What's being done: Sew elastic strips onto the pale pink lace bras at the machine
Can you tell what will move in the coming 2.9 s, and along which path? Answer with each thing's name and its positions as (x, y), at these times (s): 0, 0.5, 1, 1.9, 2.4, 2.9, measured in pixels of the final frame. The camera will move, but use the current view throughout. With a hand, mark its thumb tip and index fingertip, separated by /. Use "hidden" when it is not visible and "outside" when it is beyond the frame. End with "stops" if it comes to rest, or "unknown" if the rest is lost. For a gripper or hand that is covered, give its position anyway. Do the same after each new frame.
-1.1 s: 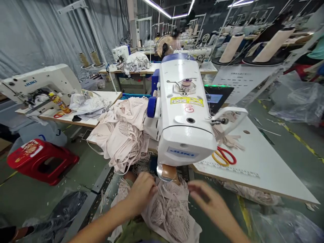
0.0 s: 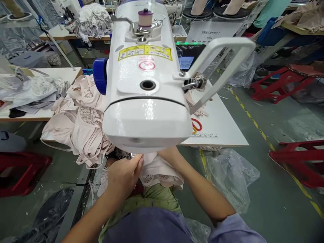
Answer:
pale pink lace bra: (158, 172) (158, 171) (159, 169) (161, 167) (155, 170) (154, 190)
left hand: (140, 160)/(140, 154) (140, 159)/(140, 155) (137, 161)/(137, 155) (144, 162)/(143, 156) (135, 160)/(138, 156) (147, 191)/(146, 186)
right hand: (149, 138)/(150, 140) (148, 138)/(150, 142) (148, 137)/(148, 139) (152, 138)/(153, 140) (153, 138)/(151, 141) (156, 202)/(151, 201)

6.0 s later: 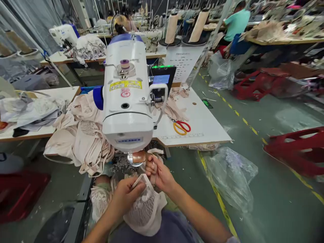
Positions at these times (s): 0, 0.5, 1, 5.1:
pale pink lace bra: (144, 208) (143, 212) (141, 203) (148, 167)
pale pink elastic strip: (151, 165) (149, 179) (152, 174) hidden
left hand: (143, 184)/(138, 193) (148, 187)/(138, 197) (144, 185)/(137, 195) (141, 171)/(138, 159)
right hand: (153, 154)/(151, 160) (149, 170)/(144, 171) (151, 178)/(149, 182) unknown

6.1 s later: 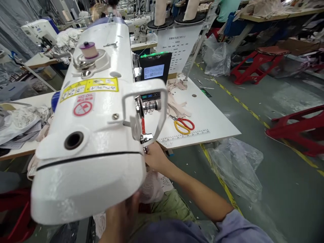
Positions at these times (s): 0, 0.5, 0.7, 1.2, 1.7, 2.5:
pale pink lace bra: (152, 189) (145, 191) (145, 191) (143, 186) (152, 228) (141, 221)
left hand: (134, 190)/(128, 175) (128, 182)/(123, 169) (128, 184)/(121, 172) (130, 186)/(121, 175) (135, 197)/(143, 200) outside/(5, 241)
right hand: (138, 150)/(136, 150) (145, 162)/(146, 161) (145, 170)/(148, 167) (146, 181)/(147, 168) (150, 231)/(150, 232) (168, 190)/(169, 185)

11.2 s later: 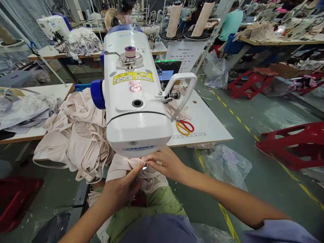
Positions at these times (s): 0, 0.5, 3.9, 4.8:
pale pink lace bra: (127, 169) (128, 170) (145, 199) (144, 192)
left hand: (136, 180)/(140, 164) (139, 178)/(143, 162) (142, 186)/(142, 198) (141, 183)/(137, 194)
right hand: (148, 161)/(144, 160) (148, 159)/(145, 159) (145, 185)/(141, 187) (146, 186)/(142, 186)

